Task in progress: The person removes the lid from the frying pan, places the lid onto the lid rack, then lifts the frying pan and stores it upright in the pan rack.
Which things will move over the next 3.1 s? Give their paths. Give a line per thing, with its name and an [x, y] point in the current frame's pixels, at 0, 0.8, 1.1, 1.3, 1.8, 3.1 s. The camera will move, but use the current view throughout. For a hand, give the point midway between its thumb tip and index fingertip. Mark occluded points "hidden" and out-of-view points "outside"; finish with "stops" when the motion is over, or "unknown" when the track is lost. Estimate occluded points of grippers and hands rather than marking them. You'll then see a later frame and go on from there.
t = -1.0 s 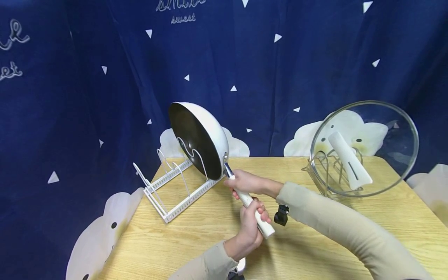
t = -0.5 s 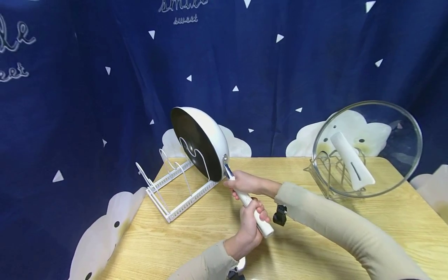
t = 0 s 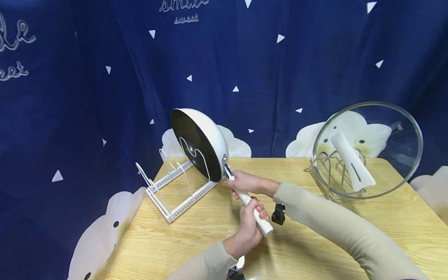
left hand: [261, 203] [254, 196] [254, 196] [254, 197] [254, 201] [252, 203]

